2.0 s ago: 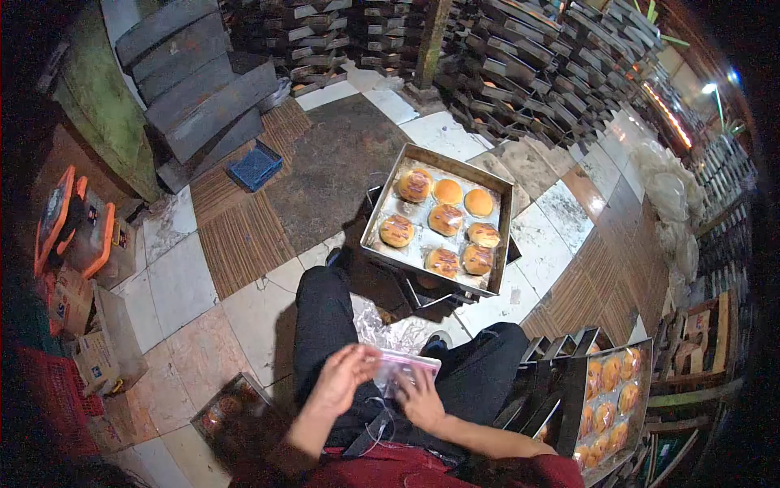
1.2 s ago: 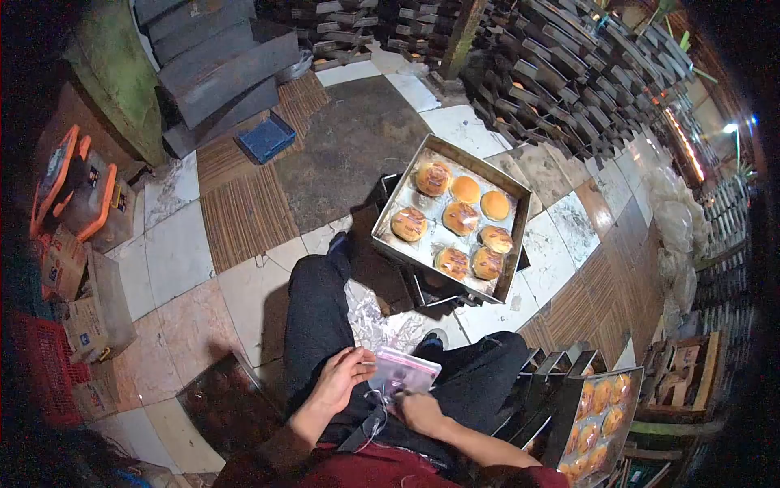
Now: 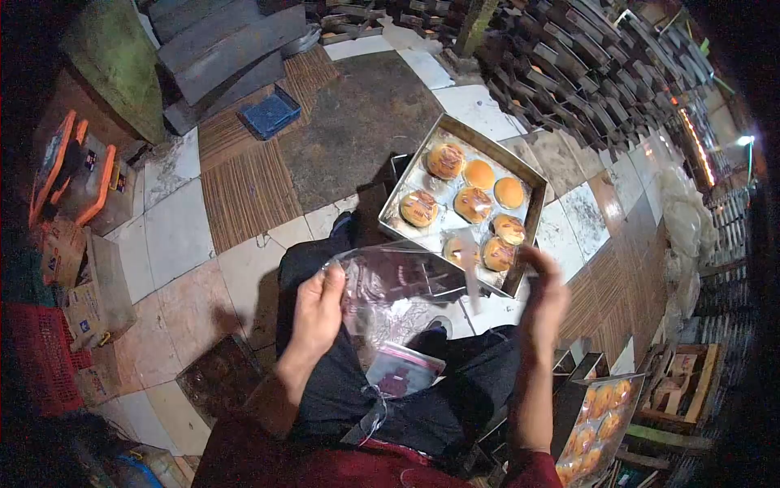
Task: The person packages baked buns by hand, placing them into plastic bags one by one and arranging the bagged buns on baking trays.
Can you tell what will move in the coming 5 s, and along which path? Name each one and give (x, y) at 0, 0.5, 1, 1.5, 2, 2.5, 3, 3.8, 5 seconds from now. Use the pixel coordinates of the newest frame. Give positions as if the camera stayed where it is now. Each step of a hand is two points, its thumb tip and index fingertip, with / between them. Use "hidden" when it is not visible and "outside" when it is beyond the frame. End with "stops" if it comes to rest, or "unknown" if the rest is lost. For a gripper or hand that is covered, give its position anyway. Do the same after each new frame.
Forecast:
bun in printed wrapper: (445, 161) (445, 161) (427, 178) (430, 185) stops
round golden bun: hidden hidden (442, 143) (441, 154) (484, 198) (513, 328) (520, 377) (436, 373) (400, 307)
clear printed plastic bag: (396, 283) (376, 154) (379, 145) (389, 144) (443, 215) (440, 331) (443, 357) (433, 359) (406, 326)
left hand: (335, 267)/(356, 278) (337, 180)/(359, 188) (340, 161)/(358, 166) (352, 155)/(370, 166) (423, 208)/(416, 190) (401, 294)/(412, 294) (401, 321)/(406, 319) (428, 349)/(410, 294) (331, 281)/(417, 251)
right hand: (555, 270)/(530, 250) (434, 167)/(449, 139) (440, 163)/(445, 138) (440, 146)/(444, 143) (486, 205)/(487, 183) (558, 311)/(520, 288) (565, 388)/(538, 328) (428, 463)/(492, 384) (422, 402)/(430, 382)

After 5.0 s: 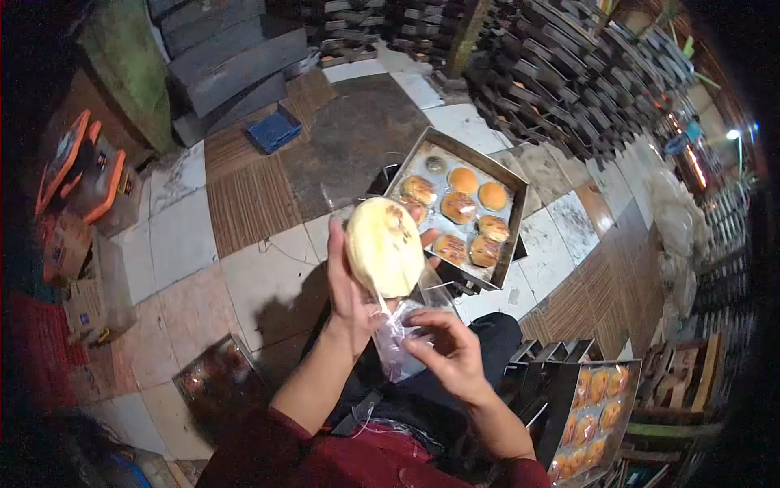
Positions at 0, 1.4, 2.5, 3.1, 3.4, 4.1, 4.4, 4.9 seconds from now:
round golden bun: (385, 248) (442, 312) (483, 305) (374, 347) (387, 369) (357, 342) (443, 163) (451, 147)
clear printed plastic bag: (390, 262) (441, 314) (487, 306) (377, 351) (391, 377) (357, 343) (443, 163) (451, 147)
left hand: (331, 221)/(398, 203) (386, 284)/(434, 284) (464, 432)/(480, 384) (345, 309)/(340, 314) (356, 340)/(349, 338) (321, 327)/(328, 326) (312, 317)/(315, 306) (372, 334)/(361, 317)
right hand: (408, 341)/(414, 321) (415, 377)/(437, 294) (483, 315)/(509, 258) (394, 312)/(391, 322) (421, 354)/(419, 357) (365, 349)/(357, 321) (482, 150)/(504, 125) (643, 202)/(632, 180)

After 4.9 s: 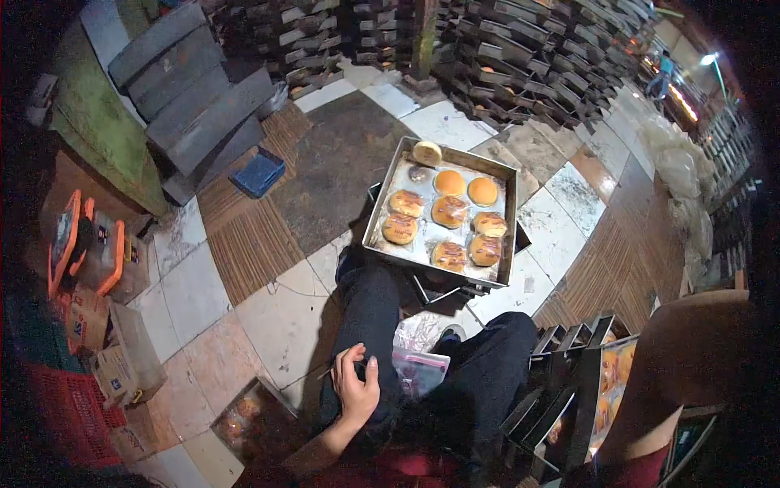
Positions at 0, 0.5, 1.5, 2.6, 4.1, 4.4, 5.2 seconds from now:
clear printed plastic bag: hidden hidden hidden (411, 369) (401, 271) (392, 193) (383, 146)
left hand: (374, 362)/(361, 347) (360, 367)/(345, 354) (327, 371)/(299, 353) (406, 327)/(409, 323) (362, 263)/(375, 256) (371, 216)/(365, 223) (351, 167)/(359, 167)
right hand: (620, 180)/(602, 156) (653, 220)/(634, 183) (420, 372)/(410, 351) (394, 395)/(410, 377) (464, 293)/(443, 284) (445, 168)/(435, 163) (449, 166)/(459, 167)

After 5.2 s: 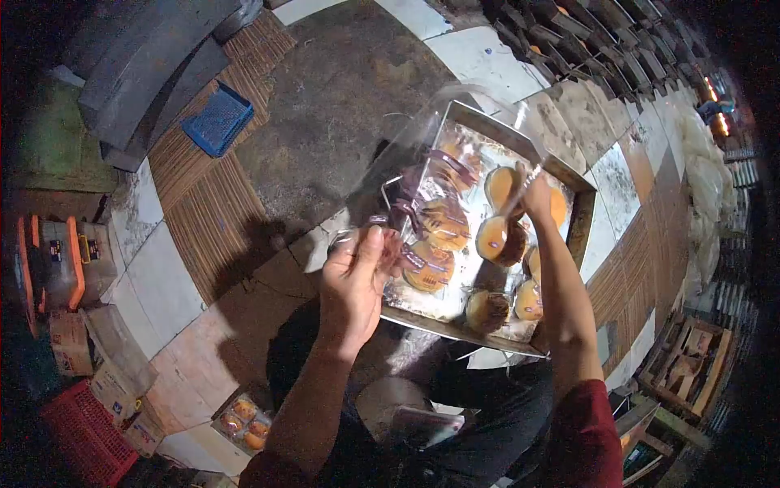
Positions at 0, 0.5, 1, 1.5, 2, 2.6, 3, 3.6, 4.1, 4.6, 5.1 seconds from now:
round golden bun: (502, 188) (556, 175) (523, 393) outside (398, 476) outside outside outside outside outside (386, 474)
clear printed plastic bag: (445, 183) (473, 220) (508, 348) (462, 480) (396, 448) (405, 460) (380, 453) (365, 455) (416, 472) (364, 476) (389, 460)
left hand: (366, 233)/(384, 229) (399, 259)/(422, 262) (450, 419)/(393, 366) outside outside/(421, 486) outside outside outside outside outside outside
right hand: (517, 166)/(528, 168) (578, 180)/(561, 168) (538, 429)/(550, 396) outside outside outside outside outside outside outside (411, 483)/(406, 467)

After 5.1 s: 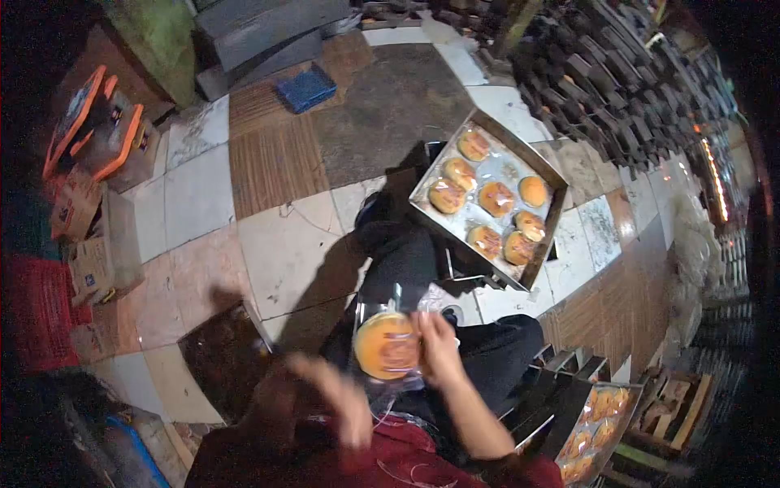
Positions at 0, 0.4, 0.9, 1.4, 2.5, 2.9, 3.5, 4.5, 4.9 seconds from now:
round golden bun: (386, 345) (388, 348) (397, 372) (382, 329) (509, 165) stops
clear printed plastic bag: (389, 340) (390, 343) (398, 379) (384, 332) (509, 165) stops
clear printed plastic bag: hidden hidden hidden hidden hidden hidden (421, 351) (455, 313) (485, 247)
left hand: (320, 363)/(351, 353) (378, 309)/(374, 310) (411, 403)/(393, 403) (355, 329)/(354, 341) (404, 325)/(413, 321) (401, 341)/(410, 343) (454, 322)/(445, 322) (448, 277)/(456, 294) (459, 229)/(445, 235)
right hand: (423, 317)/(415, 316) (428, 325)/(418, 330) (455, 386)/(462, 387) (431, 350)/(434, 349) (424, 360)/(444, 342) (414, 367)/(416, 351) (414, 383)/(419, 371) (474, 358)/(471, 337) (541, 246)/(522, 241)

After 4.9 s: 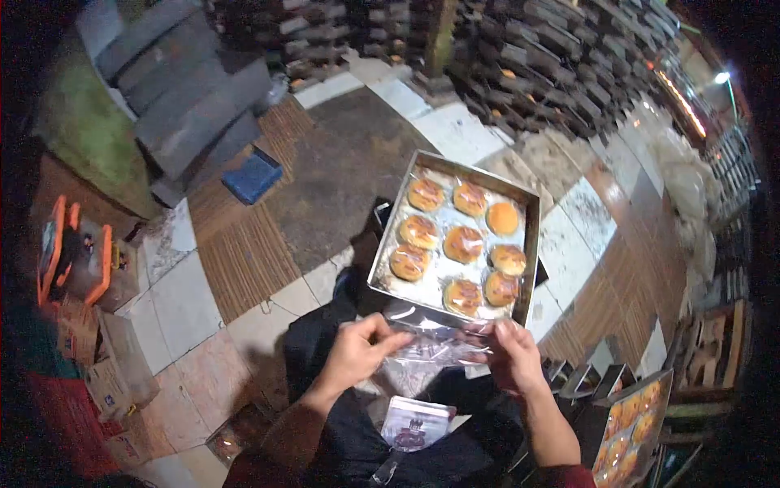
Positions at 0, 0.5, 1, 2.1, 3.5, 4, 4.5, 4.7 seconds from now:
round golden bun: (502, 218) (499, 218) (500, 211) (409, 385) (320, 396) (367, 439) (358, 449) (366, 455)
clear printed plastic bag: (436, 345) (401, 247) (430, 249) (405, 398) (329, 421) (366, 433) (360, 443) (366, 451)
left hand: (402, 335)/(392, 342) (357, 259)/(372, 274) (383, 257)/(392, 266) (382, 368)/(413, 350) (252, 407)/(307, 373) (303, 473)/(326, 458) (351, 418)/(347, 412) (357, 427)/(355, 424)
right hand: (502, 325)/(480, 322) (506, 199)/(517, 203) (519, 205)/(502, 201) (426, 448)/(417, 439) outside (388, 443)/(391, 425) (397, 425)/(391, 423) (403, 433)/(396, 433)

